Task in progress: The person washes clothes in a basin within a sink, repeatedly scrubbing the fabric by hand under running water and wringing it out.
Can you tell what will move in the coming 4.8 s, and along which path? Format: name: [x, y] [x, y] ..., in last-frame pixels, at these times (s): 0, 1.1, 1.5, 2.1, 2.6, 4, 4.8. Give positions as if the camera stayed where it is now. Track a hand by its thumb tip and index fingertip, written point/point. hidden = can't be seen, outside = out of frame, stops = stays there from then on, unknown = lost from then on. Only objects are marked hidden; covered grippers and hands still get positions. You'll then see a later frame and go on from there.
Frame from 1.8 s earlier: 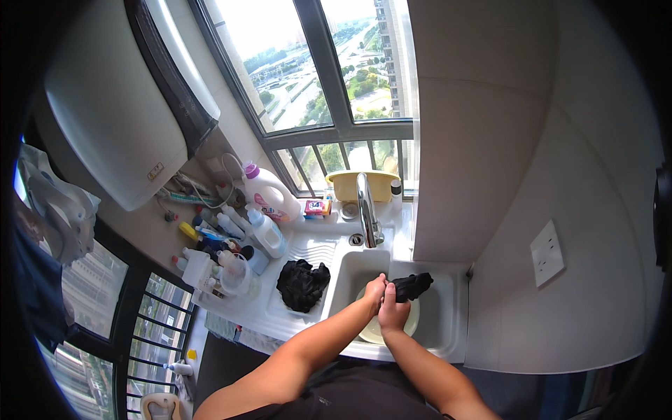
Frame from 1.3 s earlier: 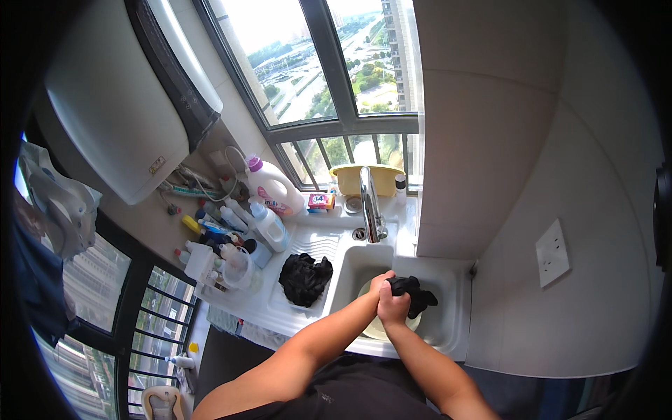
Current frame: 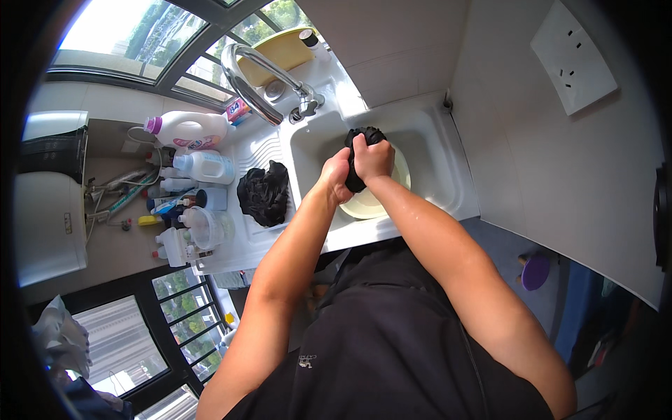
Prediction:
black underwear: [360, 153] [362, 187] [368, 170] [365, 169] [366, 173] [364, 173] [370, 181]
left hand: [345, 148]/[360, 152] [338, 175]/[344, 179] [369, 187]/[357, 167] [366, 175]/[355, 164] [372, 195]/[359, 168] [372, 188]/[365, 175] [361, 194]/[376, 190]
right hand: [346, 143]/[352, 152] [363, 176]/[373, 182] [365, 182]/[368, 161] [362, 169]/[368, 161] [367, 182]/[367, 168] [360, 169]/[365, 170] [395, 143]/[353, 155]

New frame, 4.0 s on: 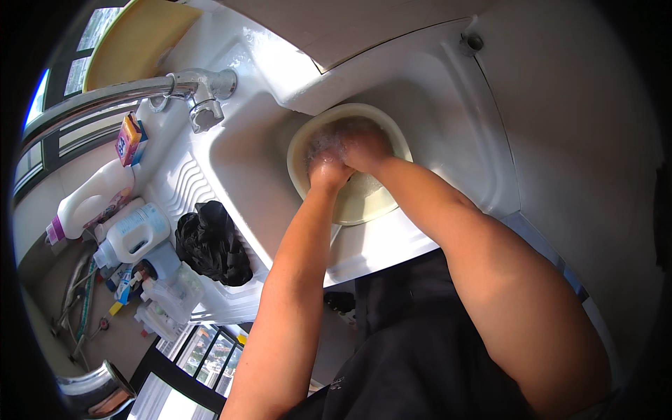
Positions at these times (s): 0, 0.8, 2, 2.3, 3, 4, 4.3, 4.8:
black underwear: [344, 145] [369, 193] [334, 153] [358, 188] [351, 223] [339, 150] [303, 195] [300, 202]
left hand: [361, 166]/[346, 146] [360, 220]/[386, 219] [324, 152]/[315, 150] [348, 232]/[342, 238] [363, 242]/[351, 258] [322, 177]/[294, 146] [306, 195]/[282, 176] [302, 207]/[279, 183]
right hand: [338, 142]/[344, 138] [402, 118]/[330, 149] [337, 106]/[307, 138] [352, 109]/[297, 168] [296, 157]/[293, 170] [334, 123]/[337, 119] [395, 150]/[398, 144] [414, 151]/[412, 140]

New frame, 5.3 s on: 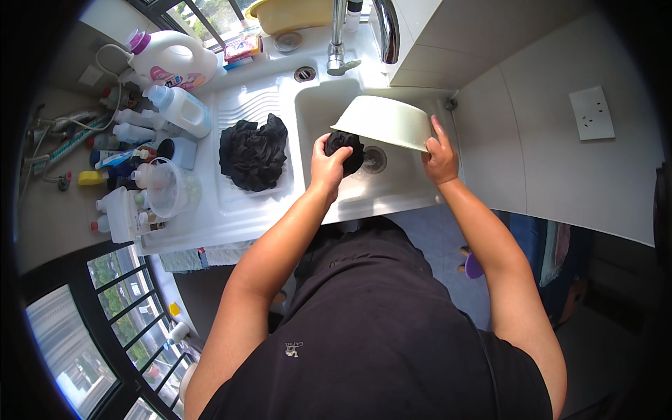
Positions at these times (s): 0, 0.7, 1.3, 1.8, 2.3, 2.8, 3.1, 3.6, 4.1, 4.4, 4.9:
black underwear: [345, 151] [337, 156] [343, 157] [334, 161] [384, 148] [347, 160] [346, 156] [354, 156] [346, 157] [353, 159] [369, 156]
pale green plastic basin: [384, 124] [363, 153] [363, 153] [363, 153] [363, 153] [356, 156] [370, 150] [410, 137] [371, 150] [365, 157] [369, 155]
left hand: [350, 148]/[335, 135] [338, 151]/[324, 142] [345, 156]/[328, 146] [345, 163]/[325, 150] [387, 148]/[380, 143] [350, 155]/[337, 153] [347, 154]/[333, 152] [354, 151]/[339, 151] [348, 155]/[331, 154] [349, 159]/[347, 156] [349, 141]/[348, 149]
right hand: [426, 144]/[431, 147] [373, 98]/[373, 82] [360, 140]/[353, 142] [352, 135]/[346, 138] [401, 144]/[397, 147] [387, 167]/[384, 160] [405, 159]/[405, 151] [443, 164]/[448, 169] [407, 163]/[409, 157] [402, 159]/[406, 156] [388, 146]/[388, 146]

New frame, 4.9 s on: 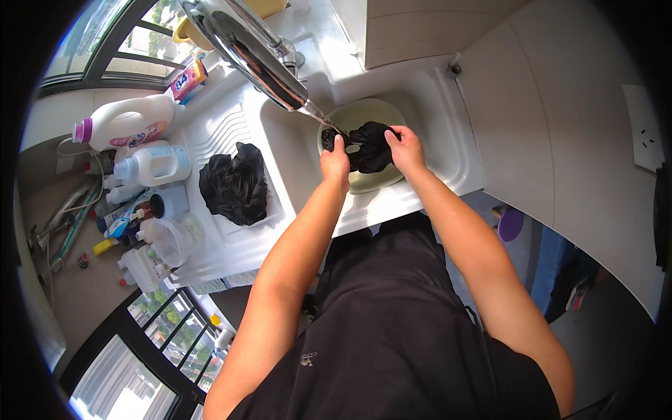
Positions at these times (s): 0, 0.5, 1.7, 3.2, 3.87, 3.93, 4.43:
black underwear: [366, 147] [372, 151] [411, 149] [383, 173] [369, 147] [368, 144] [365, 131]
left hand: [339, 136]/[341, 142] [353, 142]/[343, 146] [386, 156]/[383, 139] [342, 183]/[328, 173] [311, 157]/[312, 140] [319, 155]/[320, 141] [367, 164]/[357, 138]
right hand: [385, 131]/[387, 129] [390, 120]/[387, 112] [419, 118]/[409, 112] [432, 168]/[455, 161] [426, 121]/[432, 106] [411, 129]/[416, 113] [370, 159]/[369, 133]

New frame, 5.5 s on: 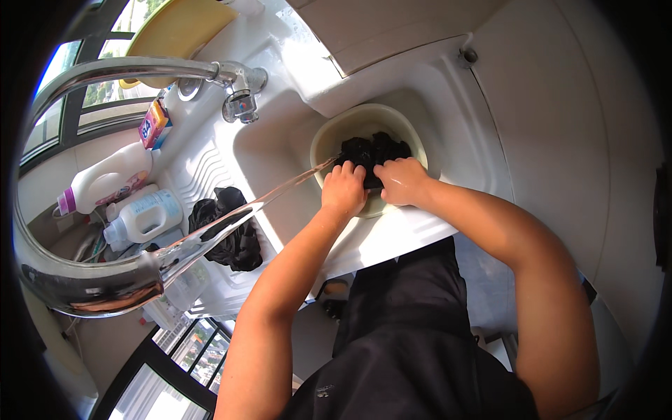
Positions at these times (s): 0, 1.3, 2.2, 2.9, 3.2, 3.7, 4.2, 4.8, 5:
black underwear: [373, 153] [370, 152] [362, 151] [367, 165] [371, 153] [368, 152] [362, 146] [366, 159] [369, 169]
left hand: [363, 189]/[358, 173] [362, 189]/[354, 169] [380, 166]/[366, 143] [360, 165]/[349, 147] [373, 170]/[355, 146] [359, 158]/[347, 145] [371, 177]/[358, 148] [373, 167]/[358, 141] [361, 170]/[347, 146]
right hand: [388, 187]/[381, 173] [382, 172]/[378, 165] [358, 149]/[360, 140] [366, 158]/[364, 140] [372, 164]/[360, 142] [383, 147]/[371, 135] [373, 164]/[369, 136] [371, 156]/[363, 152] [383, 157]/[373, 146]

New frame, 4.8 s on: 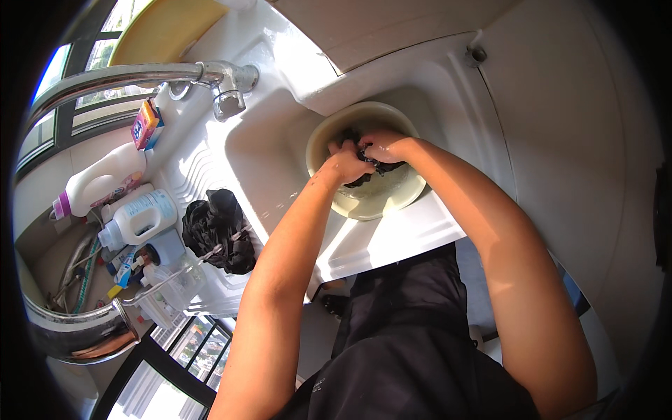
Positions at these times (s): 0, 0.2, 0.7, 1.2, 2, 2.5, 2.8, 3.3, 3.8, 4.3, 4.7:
black underwear: [364, 157] [368, 168] [359, 156] [365, 153] [362, 163] [385, 185] [375, 194] [353, 234] [317, 238] [335, 260] [341, 246]
left hand: [372, 167]/[357, 139] [359, 170]/[345, 144] [356, 184]/[347, 164] [374, 175]/[356, 144] [344, 172]/[345, 163] [316, 169]/[326, 146] [285, 196]/[285, 172] [243, 229]/[228, 212] [194, 251]/[171, 235] [138, 258]/[155, 220] [202, 226]/[215, 203]
right hand: [370, 155]/[361, 150] [382, 156]/[372, 145] [378, 164]/[370, 141] [363, 149]/[359, 137] [379, 150]/[383, 143] [388, 170]/[395, 138] [428, 168]/[434, 130] [443, 199]/[466, 166] [549, 112]/[526, 91] unknown

